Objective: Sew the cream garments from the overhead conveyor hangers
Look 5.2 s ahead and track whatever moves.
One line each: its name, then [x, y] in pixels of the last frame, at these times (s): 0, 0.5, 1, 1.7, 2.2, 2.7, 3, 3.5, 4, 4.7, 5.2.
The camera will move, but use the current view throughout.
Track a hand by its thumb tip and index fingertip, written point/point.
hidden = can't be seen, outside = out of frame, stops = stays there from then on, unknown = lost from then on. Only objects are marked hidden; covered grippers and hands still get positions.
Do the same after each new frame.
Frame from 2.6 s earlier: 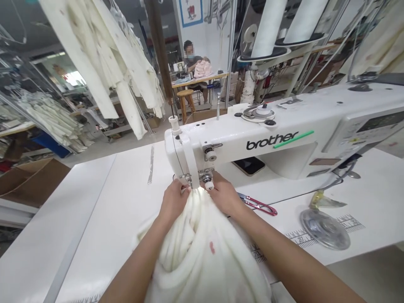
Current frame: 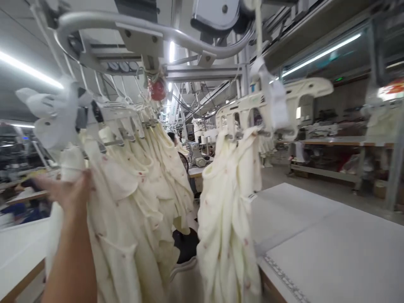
cream garment with pink print: hidden [219, 234] [264, 254] [246, 251] outside hidden hidden hidden hidden hidden hidden
white plastic clip hanger: hidden [226, 139] [259, 135] [267, 131] [251, 130] stops

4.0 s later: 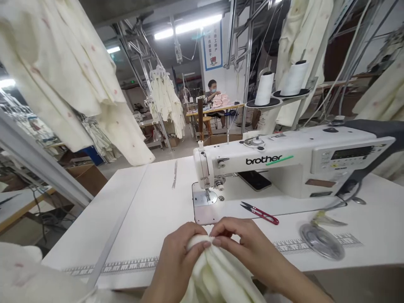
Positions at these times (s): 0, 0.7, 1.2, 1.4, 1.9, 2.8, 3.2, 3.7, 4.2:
cream garment with pink print: [215, 276] [212, 234] [216, 243] [210, 259] [218, 281] [219, 267] [214, 270] [212, 263] [214, 227]
left hand: [206, 237]/[209, 240] [194, 235]/[201, 229] [212, 216]/[214, 208] [210, 206]/[209, 206] [205, 198]/[207, 201] [204, 195]/[205, 198] [204, 195]/[204, 196] [204, 193]/[205, 193] [204, 192]/[206, 191]

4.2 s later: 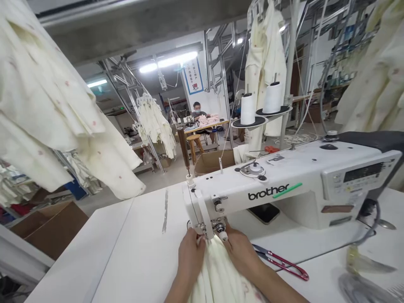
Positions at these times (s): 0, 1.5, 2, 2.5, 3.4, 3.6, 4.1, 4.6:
cream garment with pink print: [221, 276] outside outside stops

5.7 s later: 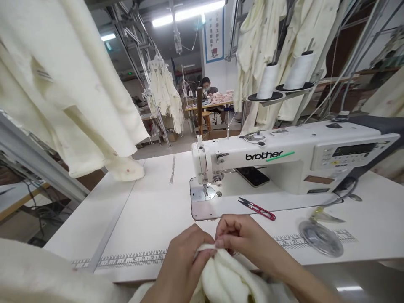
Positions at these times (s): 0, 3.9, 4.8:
cream garment with pink print: [224, 278] [176, 226] [207, 234]
left hand: [210, 247]/[215, 249] [177, 208]/[179, 212] [200, 193]/[203, 195]
right hand: [215, 239]/[217, 241] [171, 191]/[167, 187] [211, 193]/[211, 196]

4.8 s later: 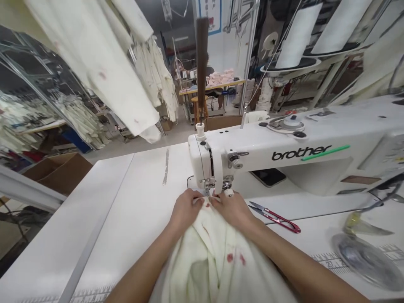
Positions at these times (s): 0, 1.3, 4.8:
cream garment with pink print: [211, 257] [217, 245] hidden

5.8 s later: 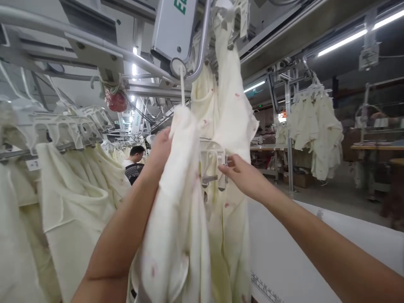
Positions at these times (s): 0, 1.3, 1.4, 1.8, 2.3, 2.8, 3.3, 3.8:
cream garment with pink print: [174, 219] outside outside outside outside outside outside outside
left hand: [185, 144]/[184, 140] [262, 232]/[266, 218] [296, 273]/[306, 248] outside outside outside outside outside
right hand: [223, 164]/[225, 162] outside outside outside outside outside outside outside

